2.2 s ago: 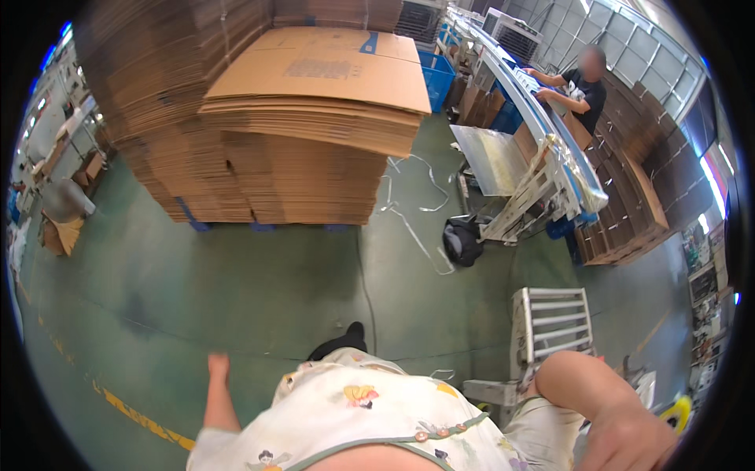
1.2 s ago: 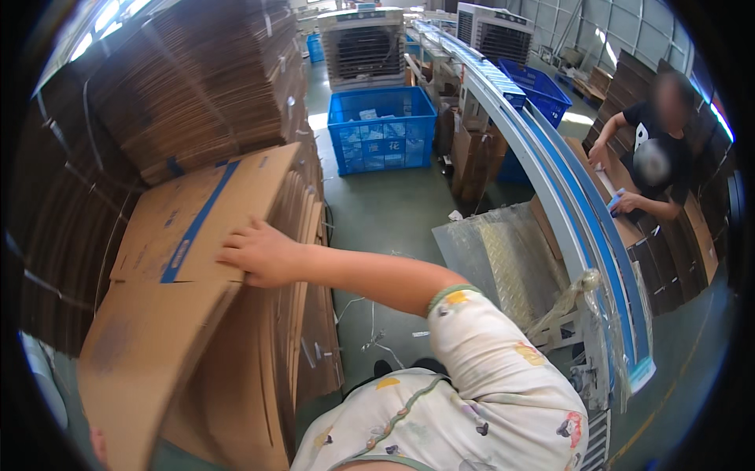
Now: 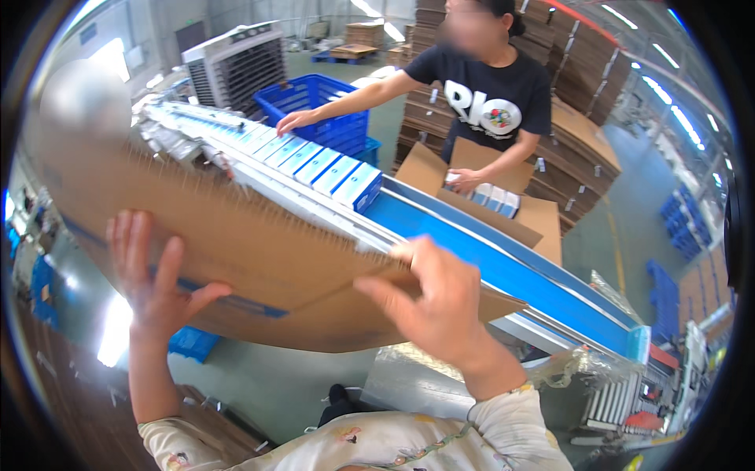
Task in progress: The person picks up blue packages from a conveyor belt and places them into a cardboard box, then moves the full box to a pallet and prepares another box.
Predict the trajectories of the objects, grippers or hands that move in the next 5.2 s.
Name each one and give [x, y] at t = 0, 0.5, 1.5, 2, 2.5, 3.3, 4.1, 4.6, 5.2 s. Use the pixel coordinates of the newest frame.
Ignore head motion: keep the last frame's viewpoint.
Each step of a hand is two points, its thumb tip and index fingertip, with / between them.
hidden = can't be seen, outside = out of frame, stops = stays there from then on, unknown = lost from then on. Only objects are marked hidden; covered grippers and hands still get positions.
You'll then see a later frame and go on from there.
brown cardboard box: [265, 265] [387, 358] [446, 367] [455, 362] [415, 370] [437, 410] [470, 399] [469, 380] [445, 393]
left hand: [219, 281]/[175, 235] [323, 337]/[299, 316] [396, 334]/[369, 313] [418, 303]/[392, 289] [381, 324]/[395, 301] [367, 307]/[380, 277] [460, 412]/[481, 391] [398, 358]/[388, 329] [404, 342]/[396, 323]
right hand: [366, 284]/[395, 261] [450, 381]/[471, 370] [501, 380]/[525, 353] [496, 402]/[514, 380] [488, 428]/[501, 421] [547, 457]/[557, 457] outside [497, 367]/[509, 363] [506, 383]/[523, 360]

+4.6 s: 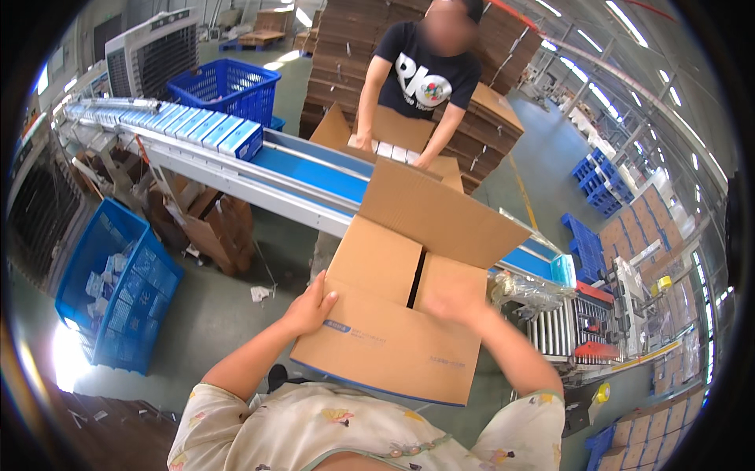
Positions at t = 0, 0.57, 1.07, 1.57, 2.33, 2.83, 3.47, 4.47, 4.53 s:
brown cardboard box: [407, 300] [389, 317] [380, 311] [405, 326] [269, 258] [308, 314] [319, 325] [360, 322] [357, 318]
left hand: [335, 295]/[321, 271] [338, 279]/[328, 265] [333, 275]/[329, 260] [314, 331]/[318, 337] [99, 316]/[102, 268] outside/[306, 459] [305, 460]/[350, 430] [283, 293]/[286, 288] [259, 288]/[266, 288]
right hand: [431, 294]/[442, 290] [444, 314]/[455, 290] [462, 314]/[481, 300] [477, 316]/[493, 302] [405, 287]/[383, 288] [363, 342]/[339, 339] [388, 393]/[372, 396] [458, 321]/[470, 315] [461, 321]/[472, 316]

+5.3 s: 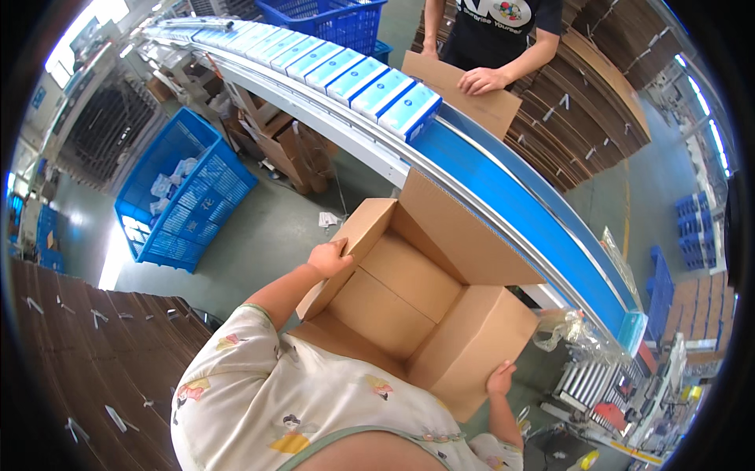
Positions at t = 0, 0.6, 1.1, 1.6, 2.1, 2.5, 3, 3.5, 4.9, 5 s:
brown cardboard box: [407, 300] [385, 289] stops
row of five blue tissue packs: [360, 80] [378, 103] [456, 152] [453, 214] [349, 331] [354, 325] stops
row of five blue tissue packs: hidden hidden hidden hidden hidden [307, 56] [348, 78] [418, 119] [366, 317] [371, 304]
left hand: [352, 262]/[343, 238] [338, 73]/[321, 69] [426, 124]/[397, 97] [388, 186]/[373, 112] [352, 325]/[356, 317] [335, 81]/[335, 77] [319, 56]/[309, 53] [370, 86]/[349, 70] [373, 294]/[370, 295] [382, 275]/[382, 271]
right hand: [506, 361]/[505, 366] [560, 359]/[559, 359] [493, 179]/[524, 184] [493, 277]/[547, 265] [367, 330]/[375, 323] [424, 329]/[427, 317] [441, 324]/[446, 310] [512, 204]/[528, 191] [386, 300]/[386, 306] [394, 297]/[398, 295]

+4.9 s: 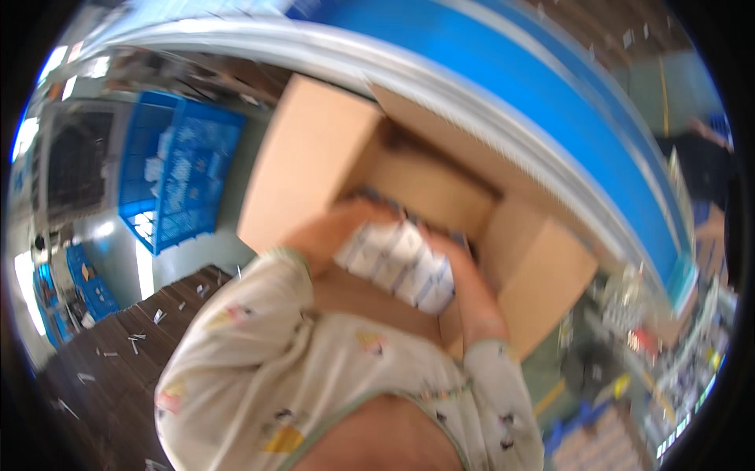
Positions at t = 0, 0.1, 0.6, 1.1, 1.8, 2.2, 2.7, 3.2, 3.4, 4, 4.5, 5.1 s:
row of five blue tissue packs: outside outside outside [457, 12] [462, 236] [428, 215] [426, 208] stops
row of five blue tissue packs: hidden hidden hidden outside hidden hidden hidden outside outside [507, 28] [456, 198] [452, 183]
left hand: [404, 222]/[402, 219] [411, 211]/[411, 200] outside outside [382, 221]/[322, 85] [411, 177]/[388, 158] [430, 174]/[419, 170] outside outside outside [404, 183]/[379, 129] [439, 154]/[432, 141]
right hand: [421, 222]/[421, 225] [429, 220]/[434, 214] [479, 261]/[481, 248] [572, 102]/[594, 97] [544, 300]/[595, 277] [457, 208]/[481, 212] [449, 187]/[447, 191] [471, 261]/[467, 251] [498, 253]/[494, 238] [605, 103]/[618, 105] [490, 236]/[522, 222] [472, 178]/[479, 166]

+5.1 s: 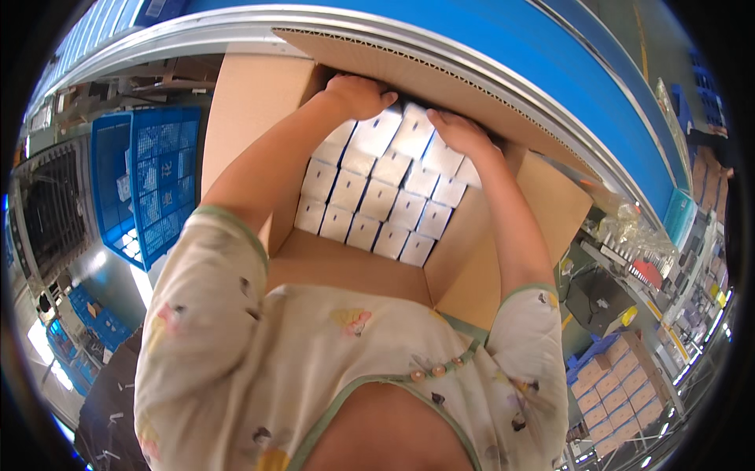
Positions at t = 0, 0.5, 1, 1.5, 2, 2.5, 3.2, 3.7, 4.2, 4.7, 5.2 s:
row of five blue tissue packs: hidden [116, 4] outside outside [368, 275] [370, 250] [356, 270] stops
row of five blue tissue packs: hidden hidden hidden hidden hidden hidden [135, 0] outside [368, 247] [395, 209] [369, 239]
left hand: [389, 104]/[381, 92] [249, 83]/[276, 65] outside/[115, 4] outside [317, 223]/[295, 195] [261, 116]/[279, 99] [114, 4]/[111, 10] outside [328, 208]/[294, 175] [301, 138]/[308, 125] [92, 28]/[93, 33]
right hand: [433, 122]/[440, 108] [473, 207]/[473, 189] [496, 216]/[499, 187] outside [427, 265]/[442, 251] [404, 237]/[412, 224] [409, 192]/[418, 169] outside [439, 242]/[456, 229] [429, 189]/[436, 188] [420, 232]/[428, 211]

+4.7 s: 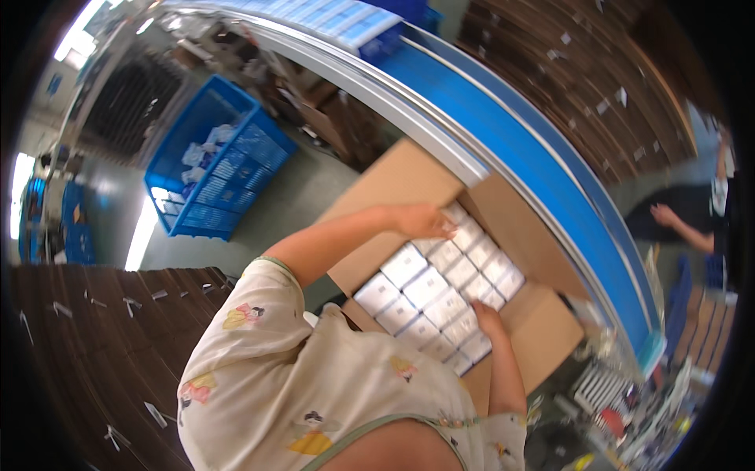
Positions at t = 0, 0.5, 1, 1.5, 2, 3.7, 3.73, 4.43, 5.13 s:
row of five blue tissue packs: [324, 12] [338, 20] [370, 42] [528, 131] [485, 296] [463, 292] [463, 292] [463, 292] hidden
row of five blue tissue packs: hidden hidden hidden outside hidden [368, 35] [381, 39] [553, 168] [505, 282]
left hand: [444, 226]/[441, 220] [326, 16]/[318, 18] [343, 14]/[326, 10] [485, 96]/[469, 64] [460, 268]/[444, 217] [342, 12]/[325, 12] [352, 16]/[334, 13] [518, 116]/[502, 80] [428, 275]/[469, 241]
right hand: [472, 301]/[473, 304] [476, 318]/[484, 307] [528, 248]/[535, 227] [576, 174]/[581, 179] [519, 325]/[532, 319] [512, 299]/[516, 285] [524, 289]/[529, 274] [591, 207]/[593, 208] [475, 332]/[508, 294]

